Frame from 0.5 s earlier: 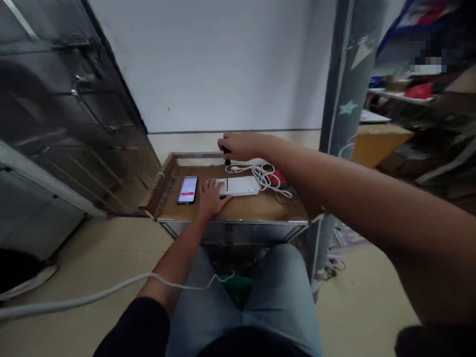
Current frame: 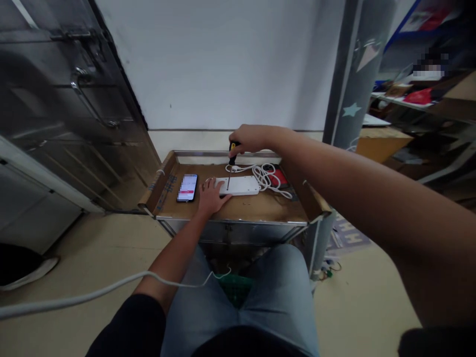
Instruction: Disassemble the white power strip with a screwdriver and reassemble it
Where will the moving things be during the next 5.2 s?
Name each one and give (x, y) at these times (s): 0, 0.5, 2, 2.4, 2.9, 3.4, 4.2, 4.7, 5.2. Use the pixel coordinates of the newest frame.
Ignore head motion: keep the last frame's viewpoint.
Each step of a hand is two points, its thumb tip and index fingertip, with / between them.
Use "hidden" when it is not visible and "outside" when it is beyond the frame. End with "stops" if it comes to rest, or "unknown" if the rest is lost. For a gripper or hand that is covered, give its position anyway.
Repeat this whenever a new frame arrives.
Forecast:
black and yellow screwdriver: (232, 161) (232, 160) (231, 161) (231, 145) (303, 243) (298, 230) (292, 228) (292, 224) (268, 192)
right hand: (232, 157)/(234, 152) (225, 147)/(237, 144) (220, 150)/(232, 146) (229, 127)/(234, 128) (331, 243)/(316, 241) (315, 231)/(306, 229) (310, 230)/(301, 228) (312, 225)/(302, 224) (282, 189)/(276, 190)

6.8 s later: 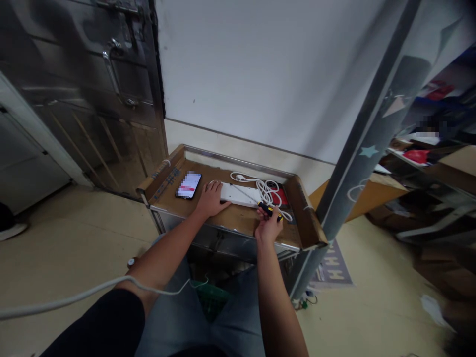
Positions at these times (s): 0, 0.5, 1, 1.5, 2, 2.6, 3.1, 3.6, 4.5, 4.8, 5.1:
black and yellow screwdriver: (261, 205) (261, 206) (261, 205) (260, 205) (263, 204) (262, 185) (258, 180) (256, 179) (241, 157) stops
right hand: (277, 205)/(271, 204) (277, 206)/(271, 205) (277, 206)/(271, 205) (275, 207)/(271, 205) (279, 204)/(275, 203) (271, 177)/(269, 180) (264, 173)/(264, 176) (262, 171)/(263, 174) (236, 150)/(241, 141) (238, 154)/(237, 147) (228, 142)/(237, 139)

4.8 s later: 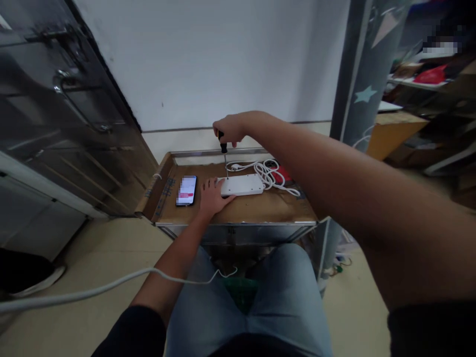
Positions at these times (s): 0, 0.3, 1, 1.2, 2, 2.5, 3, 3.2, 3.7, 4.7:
right hand: (222, 147)/(220, 140) (208, 139)/(217, 132) (215, 135)/(224, 128) (217, 142)/(222, 132) (221, 141)/(225, 129) (219, 144)/(222, 133) (222, 142)/(223, 133) (219, 140)/(224, 128) (218, 142)/(223, 131) (218, 141)/(221, 133)

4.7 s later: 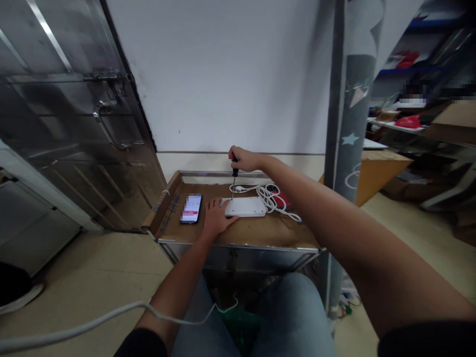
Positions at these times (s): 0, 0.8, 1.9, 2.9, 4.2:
right hand: (227, 164)/(230, 157) (225, 165)/(228, 155) (227, 169)/(231, 164) (226, 166)/(231, 159) (230, 164)/(242, 161)

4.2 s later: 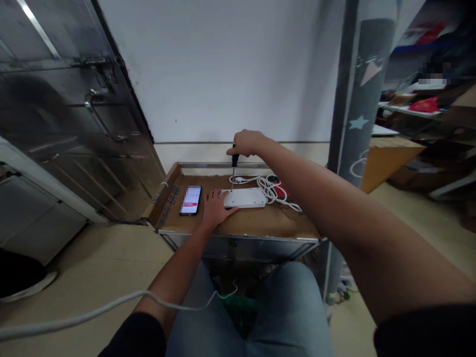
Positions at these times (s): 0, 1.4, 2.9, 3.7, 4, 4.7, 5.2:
black and yellow screwdriver: (234, 163) (238, 164) (235, 164) (233, 163) (219, 169) stops
left hand: (237, 206)/(228, 192) (239, 206)/(225, 191) (226, 213)/(216, 191) (226, 217)/(217, 192) stops
right hand: (229, 154)/(241, 151) (235, 163)/(244, 159) (242, 159)/(233, 156) (229, 151)/(237, 150) (214, 158)/(221, 156) stops

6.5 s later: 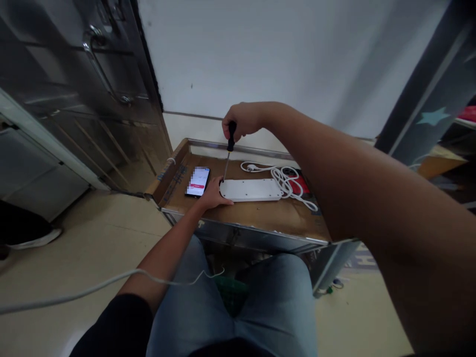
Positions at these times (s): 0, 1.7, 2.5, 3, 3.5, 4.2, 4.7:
black and yellow screwdriver: (230, 147) (227, 150) (235, 148) (237, 147) (240, 148) (238, 149) (235, 151)
right hand: (238, 139)/(228, 138) (226, 129)/(226, 124) (233, 126)/(226, 131) (236, 127)/(231, 127) (233, 129)/(235, 126) (239, 127)/(226, 132) (238, 126)/(224, 133)

